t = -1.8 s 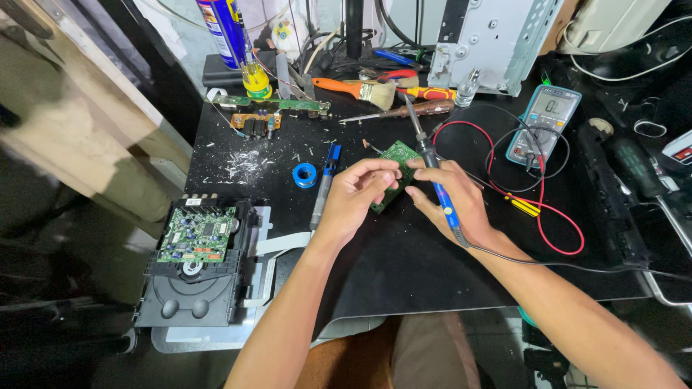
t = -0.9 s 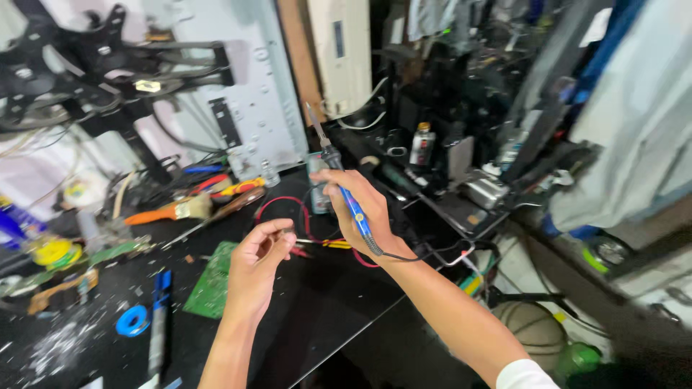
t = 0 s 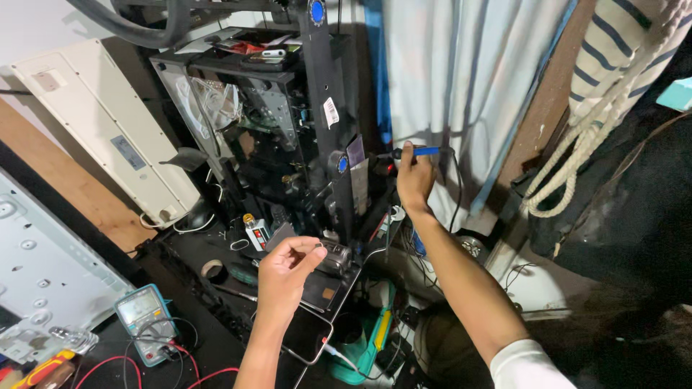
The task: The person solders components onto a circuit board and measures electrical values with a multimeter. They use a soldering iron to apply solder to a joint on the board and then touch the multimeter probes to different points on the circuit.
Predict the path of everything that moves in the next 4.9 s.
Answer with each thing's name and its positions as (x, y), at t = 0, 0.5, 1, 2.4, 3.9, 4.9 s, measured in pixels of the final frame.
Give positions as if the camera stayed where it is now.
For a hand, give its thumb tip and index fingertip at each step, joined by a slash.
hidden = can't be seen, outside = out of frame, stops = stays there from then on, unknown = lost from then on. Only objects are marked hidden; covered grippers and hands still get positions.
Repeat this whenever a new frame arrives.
blue soldering iron: (416, 152) (443, 135) (437, 145) (442, 149) hidden hidden
small black electronic component: (321, 245) (355, 229) (342, 225) (330, 235) (80, 357) outside
left hand: (322, 252)/(318, 243) (355, 234)/(353, 226) (332, 230)/(340, 224) (328, 243)/(333, 229) (69, 375)/(45, 375) outside
right hand: (407, 144)/(407, 152) (431, 133)/(438, 144) (426, 148)/(425, 157) (422, 172)/(417, 181) (105, 348)/(101, 338) outside

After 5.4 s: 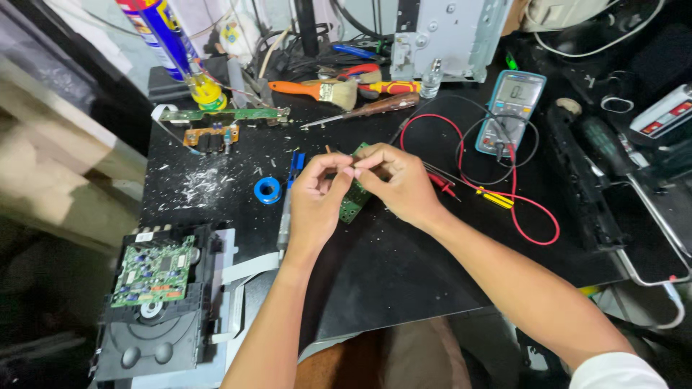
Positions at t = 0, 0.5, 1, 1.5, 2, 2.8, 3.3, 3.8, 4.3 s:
red multimeter probe: (441, 185) (441, 185) (441, 185) (441, 185) (441, 185) (437, 193) (405, 147) (411, 137) (423, 138)
black multimeter probe: (395, 137) (395, 137) (395, 137) (395, 137) (395, 137) (395, 137) (408, 130) (422, 123) (436, 116)
metal tweezers: (441, 176) (441, 176) (398, 149) (415, 149) (416, 151) (441, 154) (457, 155) stops
left hand: (351, 172)/(351, 162) (350, 169)/(349, 159) (346, 165)/(350, 158) (340, 163)/(344, 157) (344, 161)/(348, 157) (344, 162)/(347, 157) (347, 163)/(350, 154) (340, 160)/(344, 149) (343, 163)/(348, 154)
right hand: (358, 173)/(360, 168) (354, 175)/(353, 168) (400, 153)/(401, 144) (419, 164)/(422, 152) (425, 160)/(427, 155) (418, 150)/(426, 149) (390, 119)/(402, 121) (406, 121)/(412, 112) (419, 120)/(430, 106)

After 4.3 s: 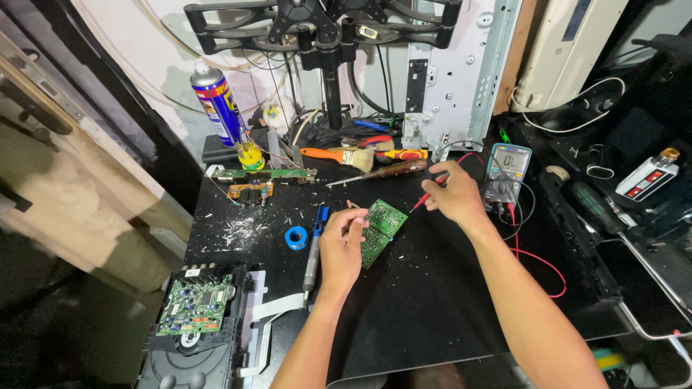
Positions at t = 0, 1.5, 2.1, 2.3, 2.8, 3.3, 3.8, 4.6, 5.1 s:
small black electronic component: (364, 217) (355, 212) (355, 214) (358, 215) (364, 215) (360, 210) (352, 208) (345, 207) (342, 207)
red multimeter probe: (426, 196) (370, 207) (370, 201) (371, 202) (388, 211) (391, 208) (384, 212) (379, 214) (375, 216)
black multimeter probe: (438, 179) (366, 188) (360, 185) (364, 186) (383, 188) (388, 188) (382, 191) (383, 193) (384, 197)
left hand: (361, 218)/(365, 210) (353, 215)/(360, 211) (354, 218)/(360, 215) (357, 219)/(362, 215) (362, 219)/(369, 218) (354, 217)/(356, 204) (348, 212)/(351, 200) (337, 208)/(343, 198) (337, 209)/(342, 201)
right hand: (425, 183)/(434, 172) (377, 197)/(387, 179) (383, 190)/(435, 151) (384, 191)/(434, 155) (382, 191)/(372, 190) (392, 188)/(382, 178) (391, 191)/(383, 179) (389, 196)/(385, 186) (385, 201)/(383, 190)

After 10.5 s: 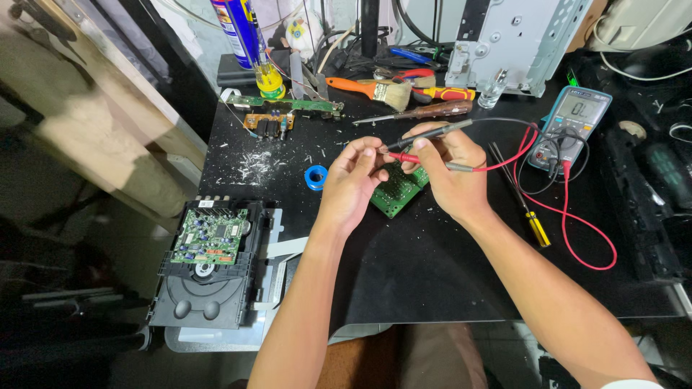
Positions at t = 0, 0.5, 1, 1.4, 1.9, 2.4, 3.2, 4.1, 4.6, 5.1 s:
small black electronic component: (382, 149) (356, 145) (375, 147) (352, 140) (368, 150) (372, 148) (379, 145) stops
left hand: (371, 149)/(379, 144) (358, 161)/(358, 140) (369, 151)/(368, 139) (351, 141)/(358, 145) (363, 153)/(365, 138) (363, 143)/(376, 143) (372, 148)/(377, 139) (375, 151)/(380, 138) unknown

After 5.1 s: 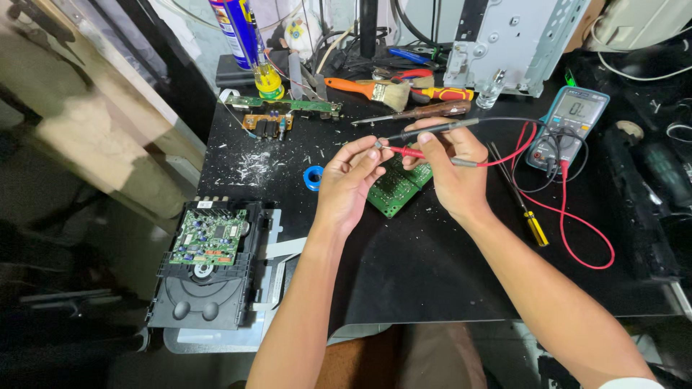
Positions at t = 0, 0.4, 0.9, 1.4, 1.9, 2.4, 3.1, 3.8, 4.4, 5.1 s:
red multimeter probe: (418, 155) (420, 154) (420, 158) (422, 156) (422, 156) (421, 157) (421, 157) (420, 156) (420, 156) (478, 177)
black multimeter probe: (430, 130) (431, 129) (429, 132) (431, 130) (431, 130) (428, 130) (427, 131) (425, 130) (425, 130) (467, 157)
right hand: (423, 136)/(416, 129) (424, 136)/(417, 129) (423, 139)/(414, 129) (426, 135)/(417, 129) (427, 136)/(418, 127) (425, 136)/(416, 128) (426, 136)/(416, 129) (427, 134)/(415, 128) (427, 134)/(416, 128) (460, 144)/(473, 150)

